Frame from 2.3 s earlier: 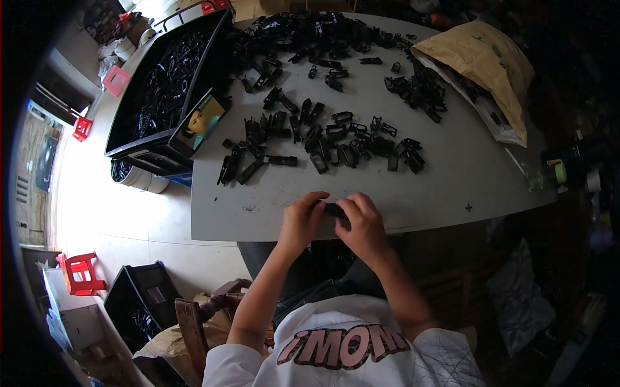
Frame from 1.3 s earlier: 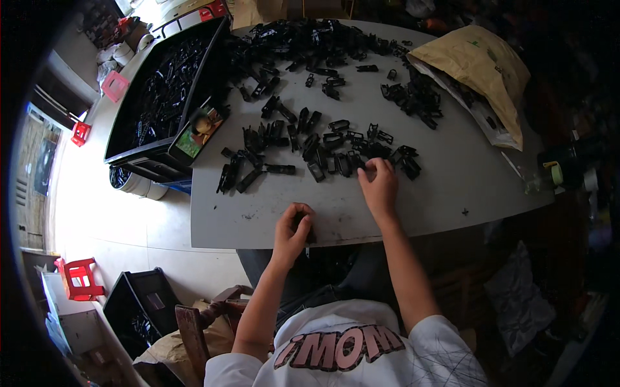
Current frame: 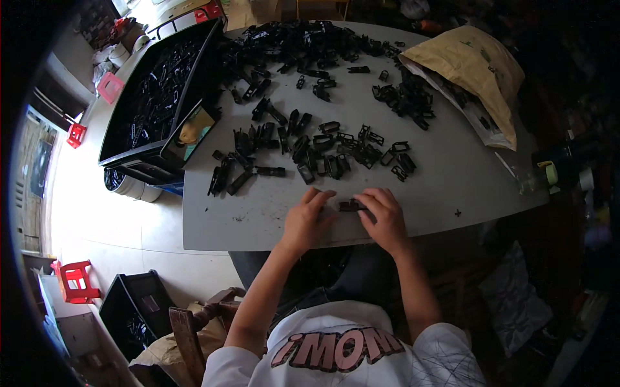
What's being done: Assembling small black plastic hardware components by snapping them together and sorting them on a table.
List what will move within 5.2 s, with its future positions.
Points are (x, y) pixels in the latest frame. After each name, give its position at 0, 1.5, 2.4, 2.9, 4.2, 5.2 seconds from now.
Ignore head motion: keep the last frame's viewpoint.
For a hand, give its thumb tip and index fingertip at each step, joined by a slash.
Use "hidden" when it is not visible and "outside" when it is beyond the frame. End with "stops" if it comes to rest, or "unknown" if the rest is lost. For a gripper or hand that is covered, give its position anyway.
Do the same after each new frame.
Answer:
long black plastic clip: (269, 171) (314, 219) (318, 238) (288, 244) (317, 224) (325, 228)
black plastic buckle frame: (352, 205) (340, 224) (344, 241) hidden hidden hidden
black plastic buckle frame: (406, 163) (406, 163) (406, 163) (406, 163) (405, 170) (410, 178)
black plastic buckle frame: (399, 173) (399, 173) (399, 173) (401, 172) (367, 205) (363, 208)
left hand: (330, 213)/(331, 196) (310, 228)/(315, 211) (314, 240)/(320, 230) (288, 226)/(287, 229) (310, 233)/(310, 218) (320, 238)/(322, 221)
right hand: (362, 212)/(359, 195) (332, 228)/(328, 210) (325, 246)/(338, 241) (397, 178)/(401, 173) (405, 174)/(403, 163) (361, 213)/(367, 202)

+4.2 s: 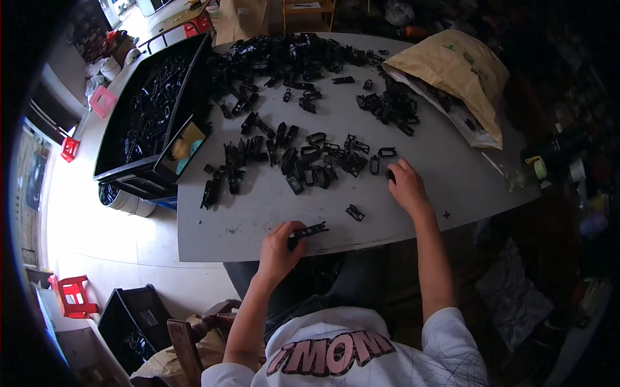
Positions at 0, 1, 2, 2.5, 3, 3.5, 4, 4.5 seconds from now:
long black plastic clip: (307, 232) (316, 236) (320, 265) hidden hidden hidden hidden hidden
long black plastic clip: (232, 181) (232, 181) (232, 181) (229, 184) (278, 229) (303, 238) (299, 238) (294, 233)
black plastic buckle frame: (391, 176) (396, 183) (396, 183) (396, 183) (393, 184) (366, 212) (333, 209) (321, 231)
black plastic buckle frame: (355, 212) (351, 215) (343, 267) hidden hidden hidden hidden hidden
black plastic buckle frame: hidden hidden hidden (346, 173) (340, 206) (340, 206) hidden hidden
left hand: (301, 241)/(300, 227) (311, 246)/(312, 229) (320, 268)/(324, 251) (240, 194)/(234, 183) (267, 218)/(271, 216) (301, 234)/(298, 231) (304, 242)/(300, 233) (303, 241)/(300, 228)
right hand: (391, 180)/(388, 169) (350, 220)/(355, 209) (334, 273)/(339, 268) (342, 190)/(341, 181) (390, 188)/(394, 173) (365, 216)/(370, 204) (343, 214)/(337, 200) (323, 236)/(320, 222)

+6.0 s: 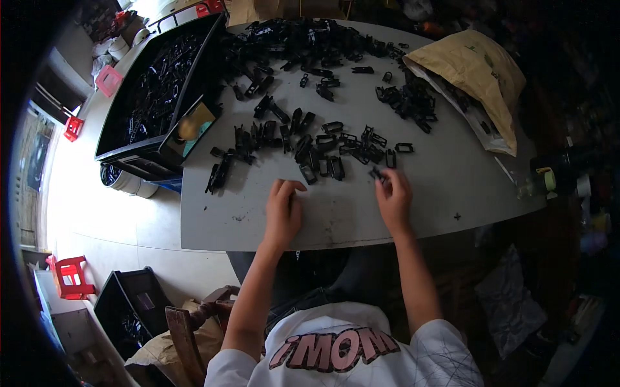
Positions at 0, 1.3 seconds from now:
black plastic buckle frame: (378, 175) (351, 212)
left hand: (296, 194)/(302, 188) (263, 198)/(258, 181)
right hand: (375, 185)/(381, 177) (385, 197)/(388, 192)

